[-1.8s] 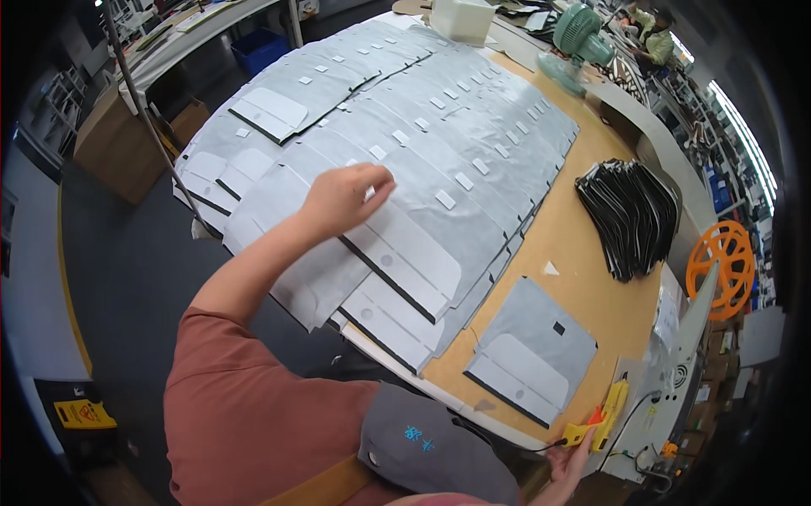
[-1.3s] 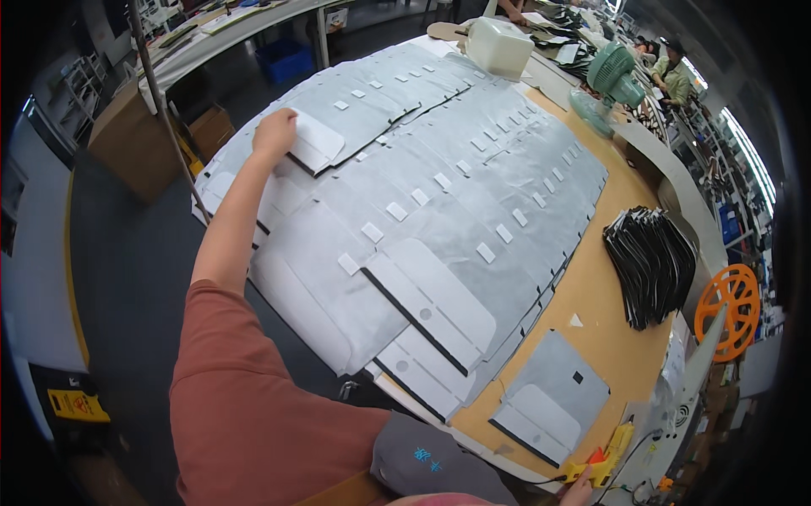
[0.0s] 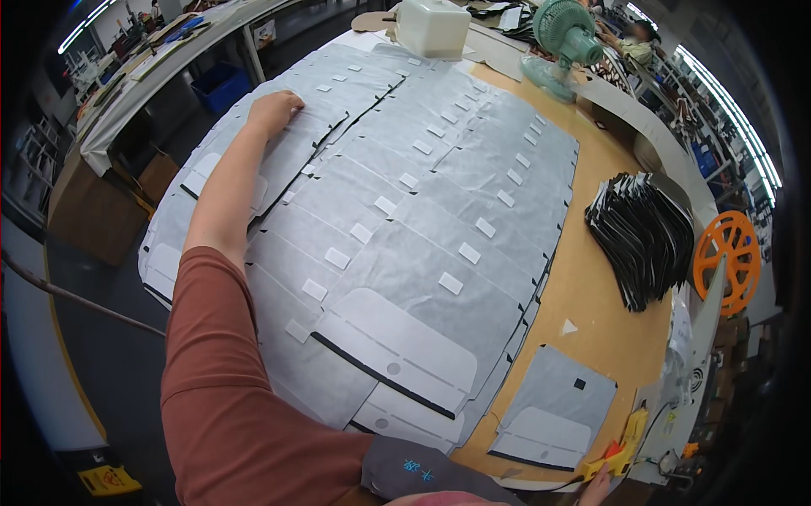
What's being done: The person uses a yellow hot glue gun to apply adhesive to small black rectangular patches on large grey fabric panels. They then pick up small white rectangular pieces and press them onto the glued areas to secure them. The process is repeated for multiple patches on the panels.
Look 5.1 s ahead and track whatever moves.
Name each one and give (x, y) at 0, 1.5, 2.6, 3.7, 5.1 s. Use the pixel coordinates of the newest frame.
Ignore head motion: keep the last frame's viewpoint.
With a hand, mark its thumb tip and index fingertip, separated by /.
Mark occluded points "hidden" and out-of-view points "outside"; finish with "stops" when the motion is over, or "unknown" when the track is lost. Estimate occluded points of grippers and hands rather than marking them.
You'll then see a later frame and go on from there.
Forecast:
yellow hot glue gun: (627, 445) (627, 443) (621, 445) (628, 445) (650, 459)
translucent glue-stained mat: (636, 423) (636, 423) (636, 423) (636, 423) (618, 382)
left hand: (291, 109)/(300, 107) (239, 118)/(258, 106) (256, 121)/(267, 111) (540, 459)/(556, 458) (610, 395)/(622, 388)
right hand: (599, 472)/(601, 472) (598, 470)/(600, 471) (598, 462)/(587, 472) (596, 441)/(590, 453) (621, 457)/(624, 450)

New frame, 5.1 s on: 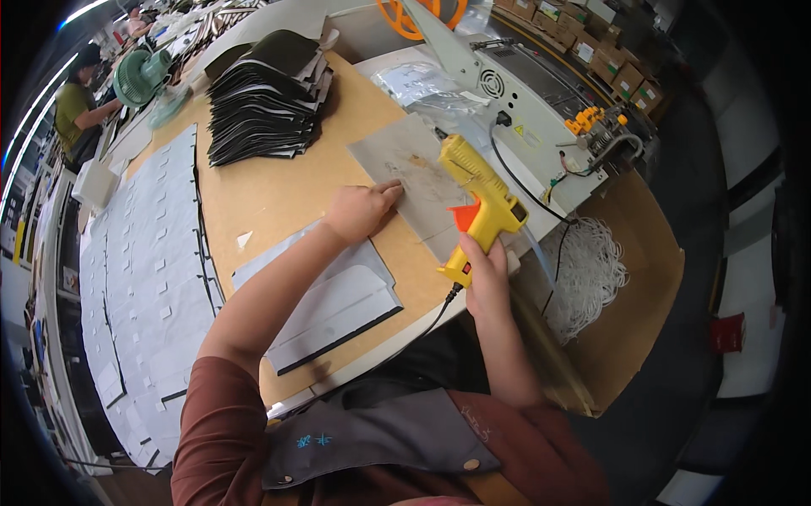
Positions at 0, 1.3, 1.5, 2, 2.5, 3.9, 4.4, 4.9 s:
yellow hot glue gun: (485, 202) (447, 207) stops
grey fabric panel with black patch: hidden hidden hidden (240, 70) (237, 71) (295, 349) (327, 320) (327, 320)
left hand: (388, 209)/(396, 190) (258, 374)/(254, 364) (262, 376)/(257, 366) (262, 375)/(257, 366) (261, 374)/(256, 365) (232, 362)/(251, 361) (267, 337)/(235, 303) (249, 308)/(228, 284)
right hand: (464, 236)/(468, 223) (260, 56)/(265, 39) (243, 65)/(250, 41) (246, 71)/(255, 55) (248, 62)/(255, 56) (350, 293)/(350, 290) (380, 256)/(368, 217) (367, 234)/(357, 197)

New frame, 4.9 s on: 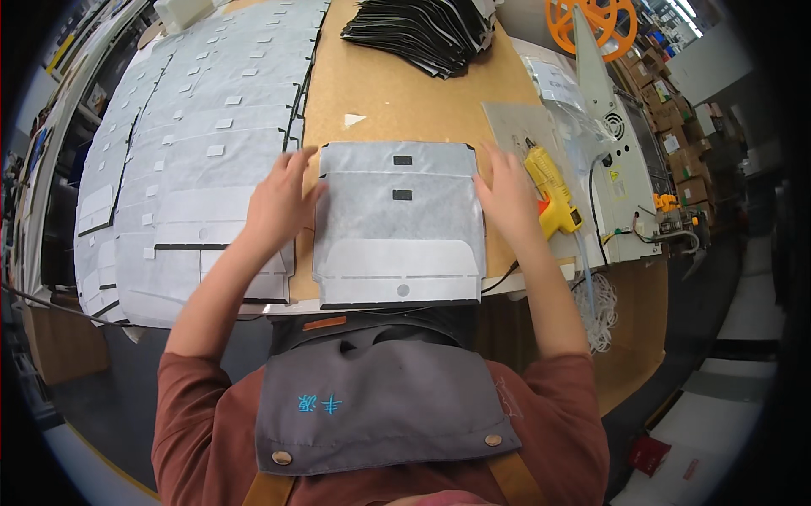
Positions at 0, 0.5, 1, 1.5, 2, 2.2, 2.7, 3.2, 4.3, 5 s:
grey fabric panel with black patch: (399, 159) (400, 158) (400, 155) (372, 125) stops
grey fabric panel with black patch: (399, 238) (400, 240) (403, 237) (374, 200) stops
left hand: (322, 187)/(313, 152) (336, 156)/(325, 146) (331, 184)/(315, 174) (301, 137)/(298, 128) (473, 251)/(486, 187) (479, 284)/(512, 252) (496, 304)/(522, 294) (519, 285)/(523, 278) (348, 237)/(344, 237) (335, 224)/(345, 233)
right hand: (474, 181)/(484, 145) (454, 165)/(471, 152) (466, 178)/(483, 127) (446, 116)/(453, 104) (484, 125)/(431, 116) (521, 149)/(474, 133) (577, 177)/(539, 151) (585, 186)/(550, 158) outside outside

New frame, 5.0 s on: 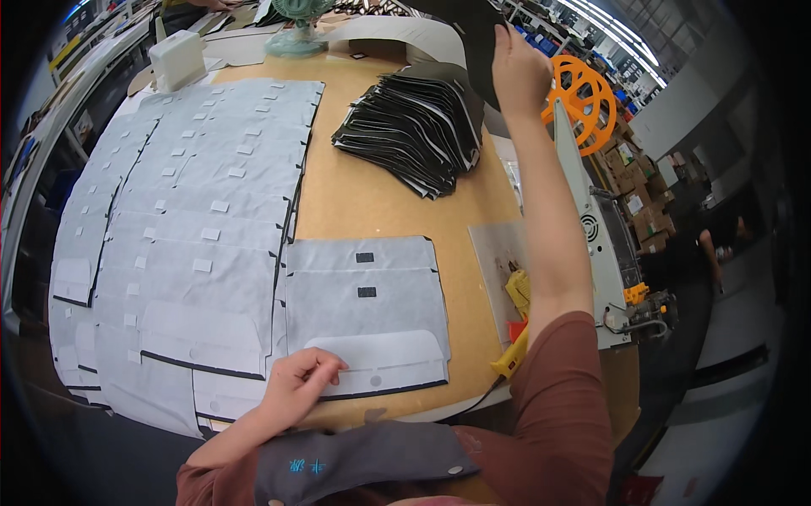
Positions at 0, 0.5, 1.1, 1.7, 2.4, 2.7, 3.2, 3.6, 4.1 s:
yellow hot glue gun: (518, 316) (518, 316) (518, 316) (518, 316) (518, 316) (518, 316) (530, 312) (529, 307) (651, 330)
grey fabric panel with black patch: (471, 32) (353, 412) (338, 408) (374, 362) stops
left hand: (330, 363)/(338, 368) (245, 341)/(298, 381) (293, 403)/(294, 396) (301, 352)/(305, 322) (297, 350)/(306, 329) (403, 396)/(412, 382) (409, 425)/(410, 415) (466, 364)/(482, 350) (478, 344)/(492, 330)
right hand: (490, 34)/(494, 31) (406, 427)/(391, 409) (406, 345)/(397, 326) (428, 308)/(435, 296) (502, 309)/(512, 303) (536, 358)/(537, 354) (505, 343)/(521, 357) (512, 335)/(519, 340) (617, 371)/(617, 348)

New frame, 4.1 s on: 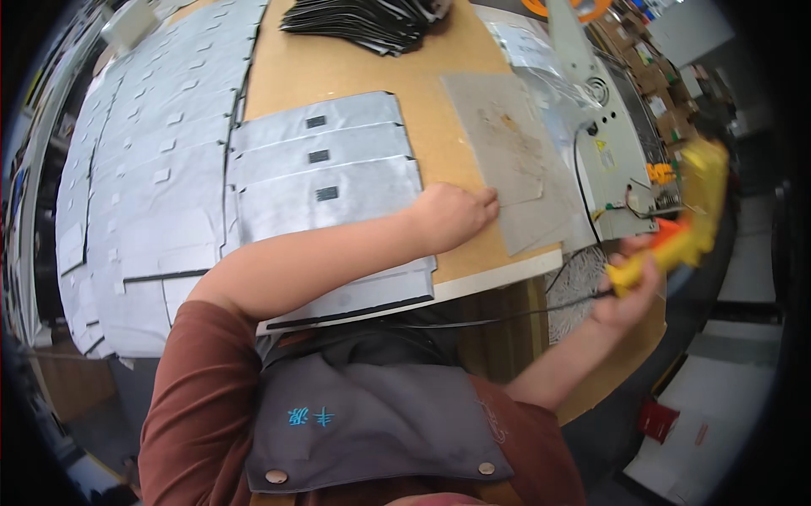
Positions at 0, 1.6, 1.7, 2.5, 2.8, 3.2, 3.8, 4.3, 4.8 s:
yellow hot glue gun: (691, 221) (393, 213) (393, 213) (524, 159) (506, 152) (512, 169) stops
small white rectangular piece: hidden hidden hidden (242, 243) (247, 267) hidden hidden hidden hidden
left hand: (475, 217)/(494, 201) (291, 260)/(307, 240) (292, 260)/(307, 240) (235, 262)/(270, 193) (242, 272)/(264, 220) (268, 259)/(279, 253) (301, 265)/(308, 250) (291, 259)/(298, 247) (297, 265)/(306, 245)
right hand: (651, 267)/(649, 237) (423, 277)/(420, 233) (424, 275)/(420, 232) (533, 178)/(513, 157) (520, 162)/(494, 153) (508, 179)/(488, 200) (592, 145)/(586, 145) (533, 99)/(524, 81) (531, 90)/(538, 77)

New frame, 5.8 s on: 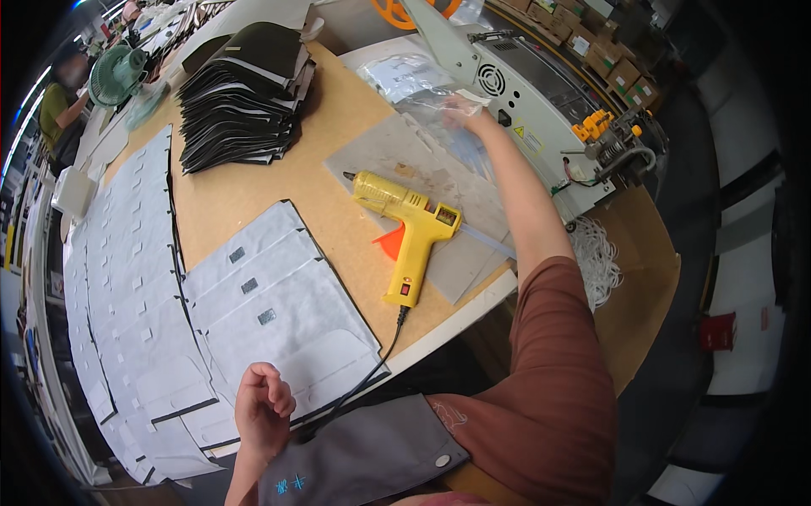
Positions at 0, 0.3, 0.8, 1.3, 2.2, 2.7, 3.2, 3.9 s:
bunch of small white rectangular pieces: hidden hidden (487, 140) (306, 376) (264, 397) (265, 408) (266, 419) hidden
left hand: (269, 390)/(270, 373) (271, 388)/(270, 375) (259, 377)/(286, 375) (255, 345)/(315, 324) (246, 361)/(271, 390) (274, 373)/(298, 369) (257, 395)/(287, 415) (275, 433)/(273, 440)
right hand: (443, 111)/(442, 102) (457, 106)/(457, 96) (489, 149)/(487, 138) (323, 383)/(296, 360) (478, 128)/(472, 120) (472, 116)/(468, 103) (447, 236)/(469, 239) (429, 237)/(441, 231)

